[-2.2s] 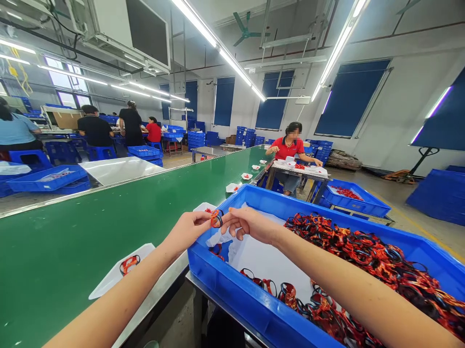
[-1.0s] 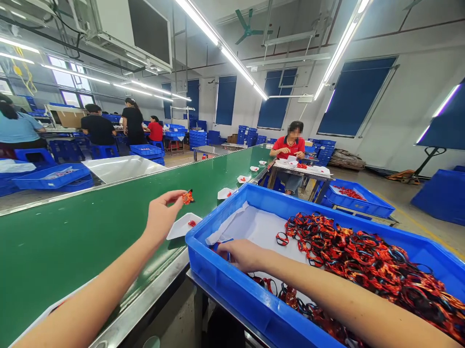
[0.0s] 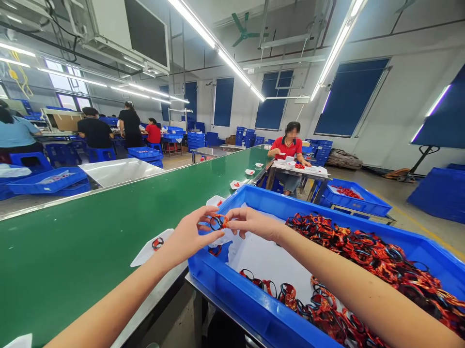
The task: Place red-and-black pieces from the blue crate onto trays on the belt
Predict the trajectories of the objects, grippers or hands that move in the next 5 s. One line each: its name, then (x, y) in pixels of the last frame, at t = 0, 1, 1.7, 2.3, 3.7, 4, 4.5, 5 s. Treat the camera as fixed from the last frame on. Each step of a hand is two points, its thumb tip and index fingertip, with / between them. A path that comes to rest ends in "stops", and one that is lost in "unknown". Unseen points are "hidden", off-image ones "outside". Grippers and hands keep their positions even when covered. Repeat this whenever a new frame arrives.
red-and-black ring piece: (218, 222) (219, 223) (187, 213) (135, 261) stops
red-and-black ring piece: (216, 250) (216, 250) hidden hidden (224, 223) (226, 226) (222, 223) (223, 218)
left hand: (223, 233)/(221, 211) (218, 227)/(219, 218) (188, 217)/(186, 212) (227, 230)/(229, 230) (231, 230)/(228, 220) (233, 230)/(225, 228) (224, 212)/(224, 236) (218, 209)/(223, 226)
right hand: (226, 226)/(224, 228) (225, 220)/(222, 228) (222, 263)/(218, 261) (223, 255)/(220, 247) (230, 218)/(230, 230) (229, 220)/(232, 235) (226, 212)/(233, 237) (227, 210)/(233, 233)

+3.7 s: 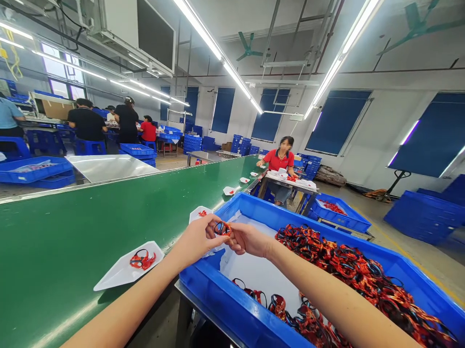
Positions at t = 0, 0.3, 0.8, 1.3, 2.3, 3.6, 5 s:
red-and-black ring piece: (222, 229) (224, 233) (221, 229) (222, 224) (159, 248) (159, 248) hidden
red-and-black ring piece: hidden hidden hidden hidden (241, 225) (228, 230) (224, 219)
left hand: (228, 237)/(224, 226) (229, 237)/(221, 235) (223, 218)/(221, 243) (217, 215)/(220, 232) (234, 235)/(234, 217) (232, 241)/(232, 226) (228, 226)/(224, 220)
right hand: (227, 224)/(226, 237) (225, 227)/(227, 242) (224, 218)/(230, 244) (225, 216)/(229, 239) (232, 226)/(232, 230) (231, 233)/(226, 234) (242, 206)/(238, 202)

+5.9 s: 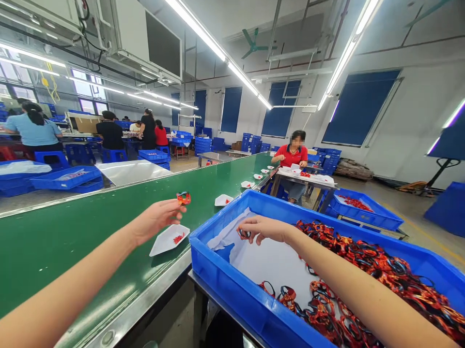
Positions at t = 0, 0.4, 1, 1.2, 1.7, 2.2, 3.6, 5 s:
red-and-black ring piece: (184, 198) (142, 256) (142, 256) (142, 256) (142, 256) (142, 256) hidden hidden
red-and-black ring piece: (243, 233) (233, 225) (227, 227) (227, 230) (227, 233) (207, 212) (165, 244) (165, 244)
left hand: (185, 209)/(191, 208) (186, 228)/(184, 216) (230, 234)/(231, 219) (229, 235)/(231, 222) (231, 239)/(232, 224) (201, 206)/(214, 209) (240, 240)/(239, 222) unknown
right hand: (241, 228)/(239, 235) (234, 214)/(227, 223) (233, 216)/(224, 224) (232, 222)/(224, 228) (232, 222)/(221, 228) (269, 298)/(260, 287) (250, 231)/(243, 239) unknown

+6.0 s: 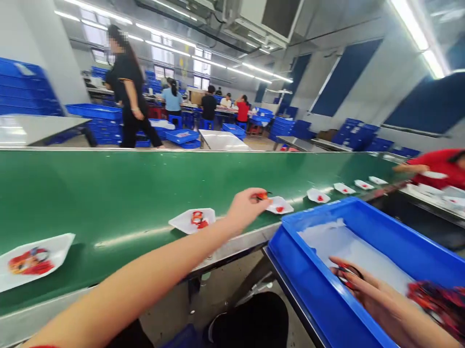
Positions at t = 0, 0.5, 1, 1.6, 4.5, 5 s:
red-and-black ring piece: (262, 196) (279, 205) (299, 211) (299, 211) hidden hidden
red-and-black ring piece: hidden (355, 268) (392, 260) (375, 229) hidden (152, 247)
red-and-black ring piece: hidden hidden hidden (390, 286) (180, 227) (190, 223)
left hand: (275, 203)/(269, 194) (292, 207)/(286, 196) (398, 281)/(392, 253) (381, 241)/(366, 226) (164, 213)/(190, 207) (191, 213)/(199, 216)

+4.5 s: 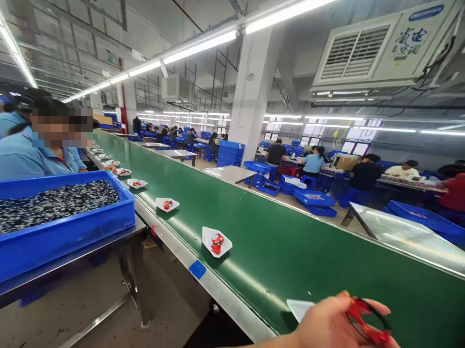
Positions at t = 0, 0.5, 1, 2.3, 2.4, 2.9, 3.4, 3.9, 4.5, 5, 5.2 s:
red-and-black ring piece: (367, 322) (368, 326) outside outside outside outside hidden hidden hidden hidden hidden
left hand: (338, 283)/(375, 303) (363, 310)/(384, 330) outside unknown

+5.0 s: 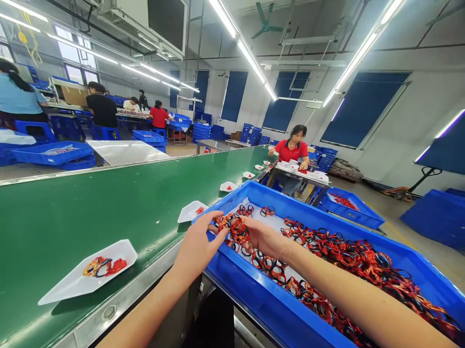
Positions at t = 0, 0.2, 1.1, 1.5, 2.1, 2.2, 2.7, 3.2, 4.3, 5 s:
red-and-black ring piece: (220, 223) (213, 218) outside outside hidden hidden hidden hidden hidden hidden
red-and-black ring piece: hidden hidden (148, 246) (144, 235) (125, 254) stops
red-and-black ring piece: hidden hidden hidden hidden (196, 254) (197, 255) (179, 240) (167, 245) (151, 237) hidden
bunch of red-and-black pieces: (238, 231) (242, 224) (200, 290) (197, 299) (209, 275) (210, 277) (213, 265) (210, 274) (206, 284) (210, 277)
left hand: (226, 229)/(225, 214) (220, 222)/(213, 207) (149, 241)/(157, 240) (157, 229)/(153, 229) (197, 268)/(204, 243) (200, 270)/(204, 243) (171, 237)/(178, 236) (163, 238)/(166, 241) (132, 240)/(159, 232) (166, 236)/(174, 225)
right hand: (242, 220)/(232, 224) (245, 216)/(236, 220) (202, 287)/(191, 289) (198, 294)/(191, 302) (210, 258)/(193, 272) (211, 256)/(193, 266) (217, 248)/(200, 246) (212, 255)/(195, 261) (207, 266)/(192, 274) (211, 261)/(196, 269)

